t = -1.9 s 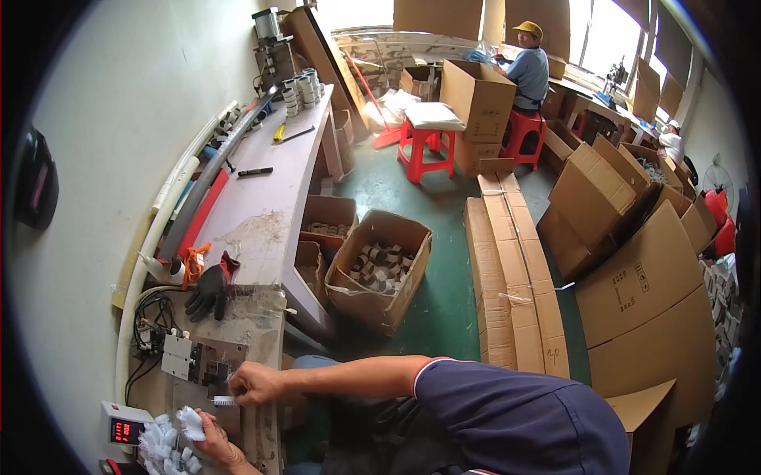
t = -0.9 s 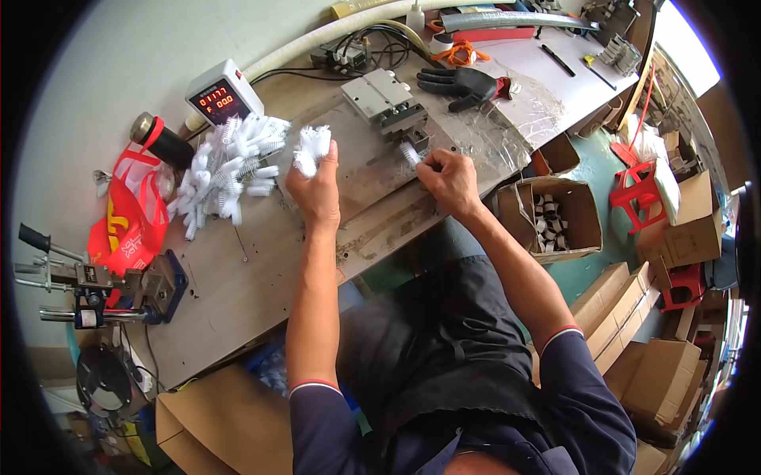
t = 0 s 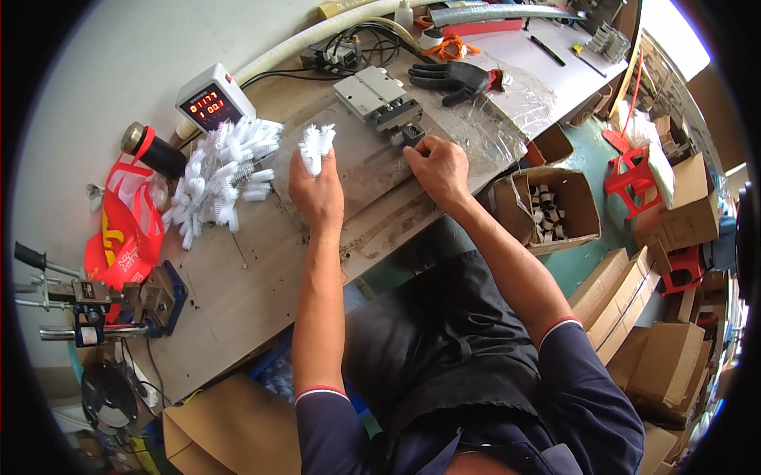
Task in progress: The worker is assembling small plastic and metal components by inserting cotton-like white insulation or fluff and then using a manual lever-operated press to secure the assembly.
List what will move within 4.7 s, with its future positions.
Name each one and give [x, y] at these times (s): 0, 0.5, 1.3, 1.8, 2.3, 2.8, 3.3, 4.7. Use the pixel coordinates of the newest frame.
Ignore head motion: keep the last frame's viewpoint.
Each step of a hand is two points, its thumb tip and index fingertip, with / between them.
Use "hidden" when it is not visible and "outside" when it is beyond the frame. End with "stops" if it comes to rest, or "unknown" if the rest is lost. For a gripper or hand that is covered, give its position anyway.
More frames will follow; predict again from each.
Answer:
bunch of white bristle brushes: [315, 148] [372, 161] [373, 178] [388, 189] [417, 197] [268, 176] [160, 372] hidden
small white wire-stem brush: [398, 140] [394, 148] [403, 150] [410, 155] [406, 162] hidden hidden hidden
left hand: [325, 145]/[319, 142] [368, 163]/[364, 155] [366, 167]/[361, 158] [379, 174]/[378, 165] [396, 180]/[402, 160] [283, 174]/[281, 173] [168, 358]/[167, 354] [222, 198]/[204, 190]
right hand: [412, 151]/[419, 156] [411, 156]/[418, 162] [421, 160]/[416, 141] [427, 149]/[420, 146] [415, 162]/[415, 158] [428, 148]/[423, 149] [426, 145]/[421, 143] [401, 164]/[400, 158]

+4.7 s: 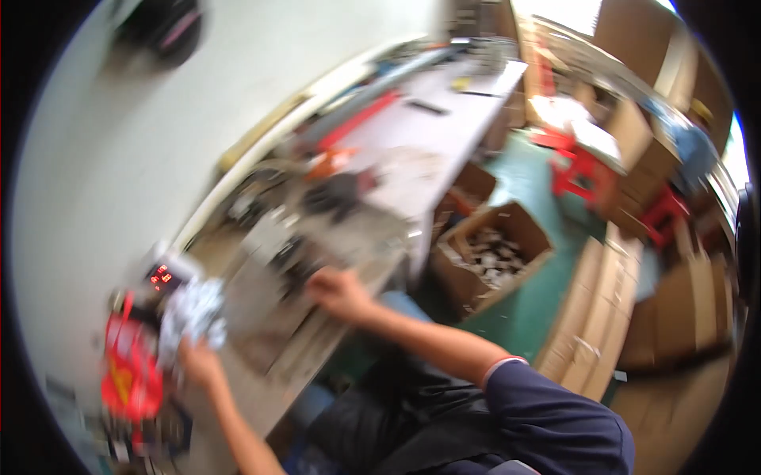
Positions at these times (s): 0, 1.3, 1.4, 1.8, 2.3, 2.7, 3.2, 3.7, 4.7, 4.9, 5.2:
small white wire-stem brush: hidden [307, 318] [303, 316] [300, 307] [292, 294] [290, 294] [293, 294] [292, 293] [292, 303] stops
left hand: [200, 339]/[184, 334] [290, 319]/[296, 306] [294, 315]/[299, 302] [295, 304]/[295, 289] [319, 318]/[314, 301] [330, 325]/[317, 299] [325, 338]/[310, 322] [344, 339]/[320, 315] [264, 295]/[268, 298] stops
right hand: [313, 291]/[312, 286] [308, 299]/[312, 296] [309, 300]/[312, 297] [307, 298]/[310, 294] [310, 298]/[315, 294] [311, 297]/[315, 293] [311, 310]/[311, 294] [312, 308]/[314, 291] stops

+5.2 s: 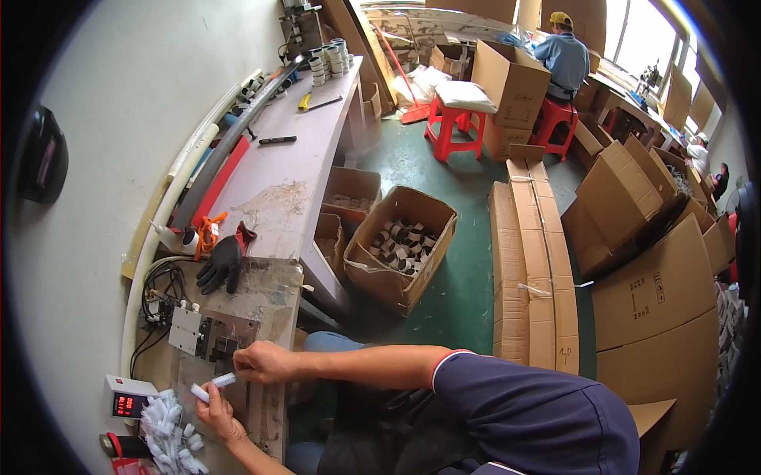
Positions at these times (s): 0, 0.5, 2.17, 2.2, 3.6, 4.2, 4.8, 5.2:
small white wire-stem brush: [224, 380] [229, 379] [234, 348] [234, 348] [222, 346] [223, 351] [204, 358] [200, 357]
small white wire-stem brush: [200, 393] [207, 389] [213, 380] [214, 380] [220, 376] [225, 373] [217, 387] [212, 389]
left hand: [208, 385]/[212, 387] [219, 383]/[221, 382] [218, 374]/[223, 377] [218, 374]/[223, 377] [222, 378]/[215, 376] [225, 382]/[216, 374] [223, 378]/[227, 374] [222, 380]/[229, 376]
right hand: [245, 375]/[243, 369] [238, 372]/[242, 369] [244, 351]/[251, 351] [244, 351]/[250, 350] [233, 347]/[239, 347] [238, 356]/[241, 351] [225, 359]/[221, 351] [219, 359]/[218, 353]

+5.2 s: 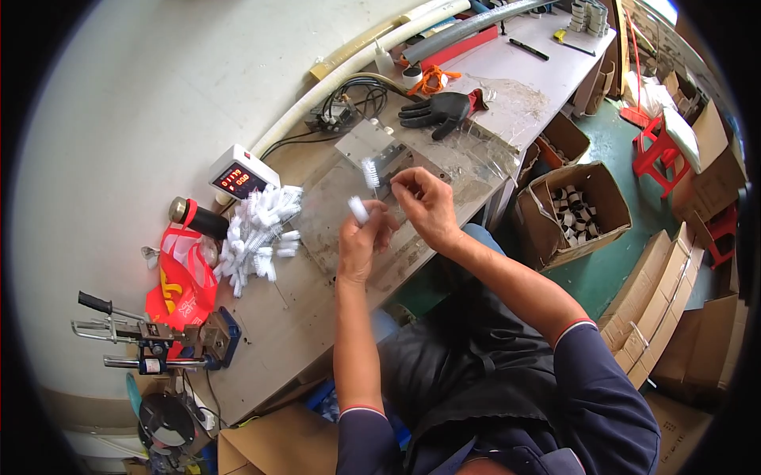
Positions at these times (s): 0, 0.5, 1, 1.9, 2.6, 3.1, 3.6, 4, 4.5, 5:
small white wire-stem brush: [370, 175] [362, 178] [340, 178] [363, 180] [371, 175] [358, 176] [359, 175] [360, 175] [363, 178] [390, 175]
small white wire-stem brush: [358, 210] [363, 209] [407, 159] [379, 213] [386, 215] [398, 202] [402, 186] [400, 185] [396, 180] hidden
left hand: [378, 208]/[385, 209] [379, 209]/[383, 207] [362, 202]/[363, 197] stops
right hand: [395, 187]/[395, 181] [368, 221]/[374, 215] [411, 171]/[415, 173] [393, 215]/[395, 208] [402, 220]/[405, 221] [413, 212]/[416, 214] [412, 195]/[415, 201] [412, 192]/[414, 198] [410, 189]/[413, 196] [415, 190]/[418, 192]

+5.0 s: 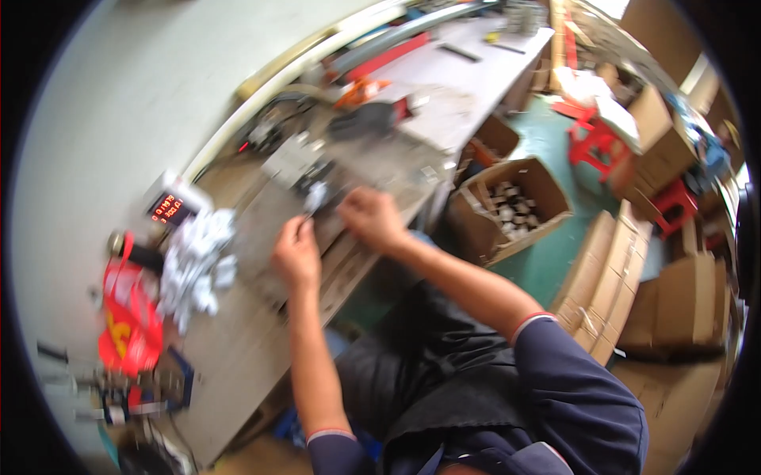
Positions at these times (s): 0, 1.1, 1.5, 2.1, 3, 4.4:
small white wire-stem brush: [315, 197] [277, 215] [303, 219] [312, 218] stops
small white wire-stem brush: hidden [302, 209] [314, 220] [318, 224] stops
left hand: [306, 224]/[302, 220] [279, 238]/[273, 236] [296, 237]/[293, 235] [300, 240]/[295, 236] stops
right hand: [341, 209]/[344, 211] [331, 214]/[336, 214] [332, 208]/[332, 211] [330, 211]/[332, 213] [332, 214]/[335, 210] [327, 215]/[329, 209]

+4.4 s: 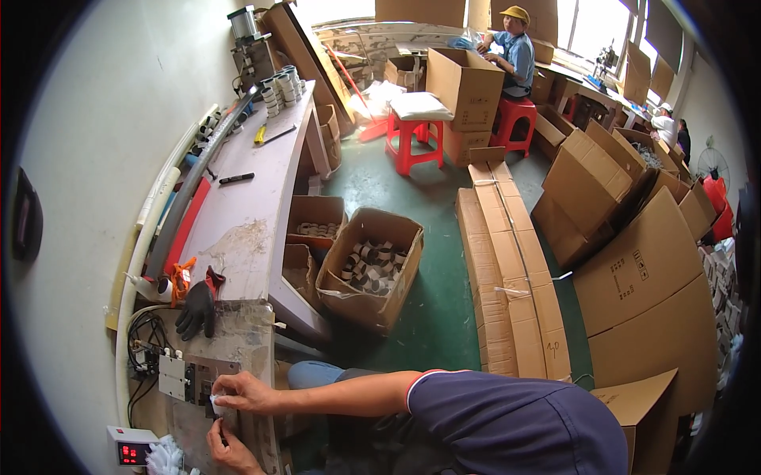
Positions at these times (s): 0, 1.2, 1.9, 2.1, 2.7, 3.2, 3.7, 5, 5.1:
left hand: [222, 425]/[218, 421] [224, 425]/[222, 422] [226, 425]/[222, 423] [228, 425]/[223, 423] [229, 422]/[221, 418] [230, 420]/[222, 415] [227, 409]/[221, 404] [224, 423]/[229, 422] [228, 420]/[233, 419]
right hand: [219, 401]/[219, 393] [222, 400]/[228, 402] [223, 405]/[229, 404] [224, 409]/[228, 407] [225, 410]/[227, 408] [226, 406]/[226, 400] [221, 386]/[227, 388] [224, 405]/[222, 402] [224, 406]/[224, 403]

